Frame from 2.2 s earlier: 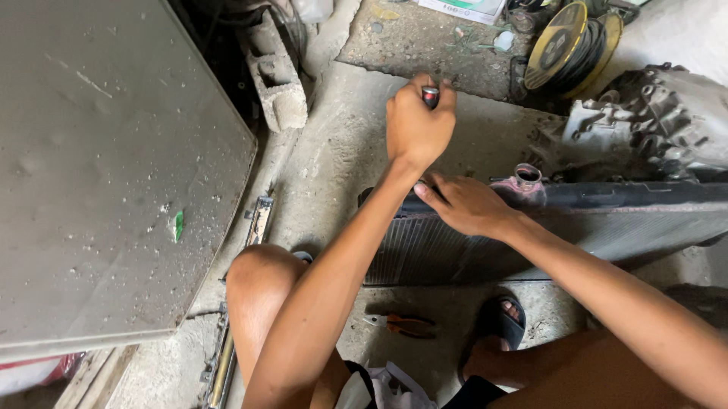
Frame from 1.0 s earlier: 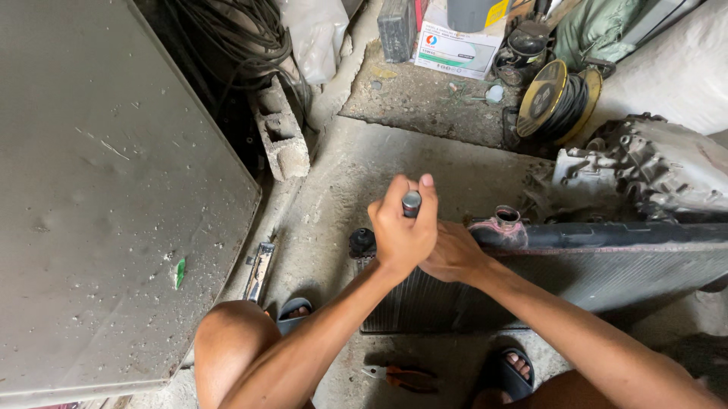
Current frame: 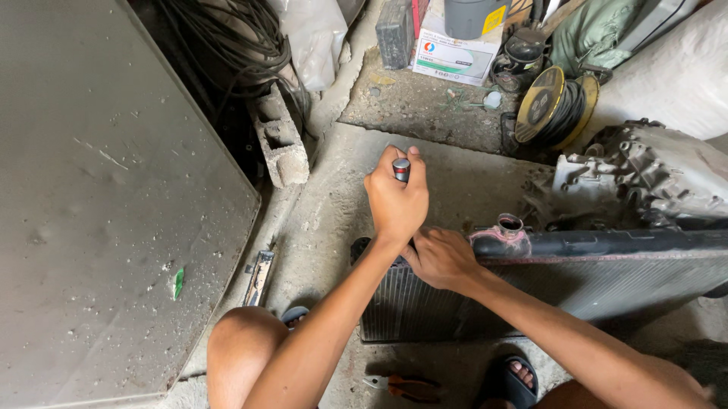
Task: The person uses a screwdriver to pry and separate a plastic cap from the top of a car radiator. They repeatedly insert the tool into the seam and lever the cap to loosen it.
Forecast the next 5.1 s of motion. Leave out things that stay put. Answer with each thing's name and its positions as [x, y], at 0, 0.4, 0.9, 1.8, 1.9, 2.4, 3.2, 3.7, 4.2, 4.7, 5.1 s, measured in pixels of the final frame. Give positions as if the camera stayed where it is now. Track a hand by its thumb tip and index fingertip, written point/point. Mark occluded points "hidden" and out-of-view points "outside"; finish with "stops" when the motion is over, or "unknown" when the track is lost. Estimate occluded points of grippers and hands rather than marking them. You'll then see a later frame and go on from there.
red and black handled screwdriver: [402, 174] [399, 178] [402, 175] [384, 198] [394, 195] [408, 179] [416, 182] [409, 167] [406, 154] stops
car radiator with black plastic top: [544, 275] [546, 278] [545, 278] [552, 290] [554, 287] [544, 272] stops
left hand: [414, 149]/[409, 174] [415, 152]/[406, 179] [417, 151]/[408, 178] [393, 153]/[395, 164] [399, 144]/[396, 151] [422, 150]/[415, 174] [428, 154]/[421, 176] [421, 143]/[416, 165] [417, 134]/[414, 155] [414, 132]/[413, 150] [419, 132]/[415, 148]
right hand: [396, 244]/[420, 246] [395, 247]/[418, 244] [397, 245]/[406, 232] [391, 237]/[411, 236] [394, 239]/[410, 240] [396, 244]/[403, 232] [395, 249]/[410, 241] [394, 240]/[408, 236] [388, 238]/[411, 233] [386, 233]/[412, 221] [394, 236]/[415, 225]

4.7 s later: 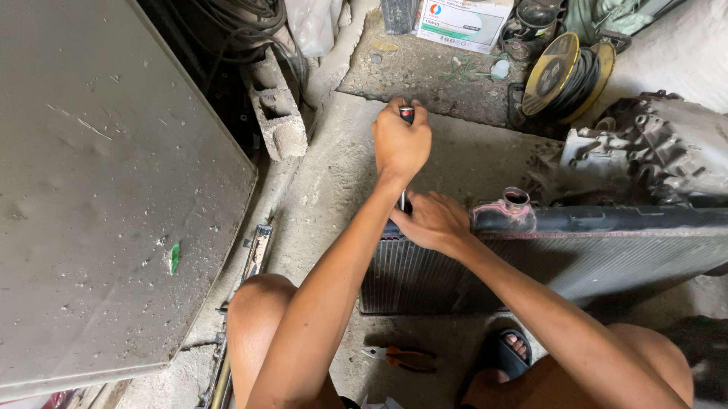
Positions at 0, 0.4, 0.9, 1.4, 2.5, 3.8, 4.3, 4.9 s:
right hand: [387, 209]/[413, 196] [395, 212]/[417, 201] [403, 207]/[421, 204] [403, 205]/[420, 206] [398, 195]/[413, 207] [398, 215]/[413, 194] stops

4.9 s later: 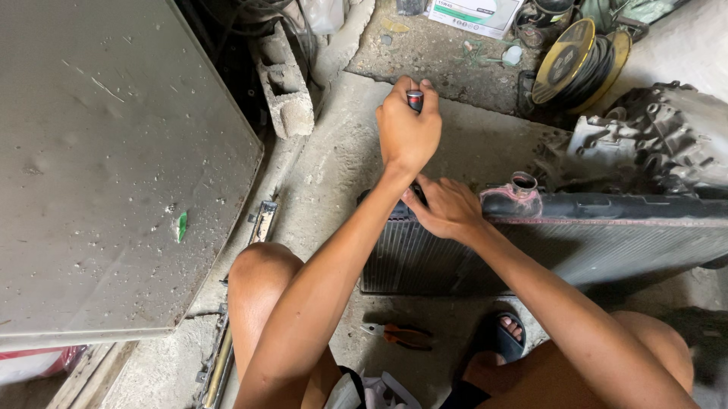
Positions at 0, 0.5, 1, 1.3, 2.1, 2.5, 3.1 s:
red and black handled screwdriver: [414, 105] [414, 102] [413, 102] [413, 102] [404, 162] [414, 132] [393, 116]
left hand: [427, 82]/[421, 107] [428, 81]/[421, 105] [428, 81]/[422, 106] [426, 83]/[421, 104] [413, 109]/[416, 121] [432, 80]/[422, 101] [413, 92]/[403, 117]
right hand: [402, 192]/[418, 180] [402, 192]/[419, 180] [401, 194]/[417, 179] [400, 193]/[418, 182] [397, 199]/[419, 200] [397, 202]/[419, 196] [409, 187]/[426, 175]

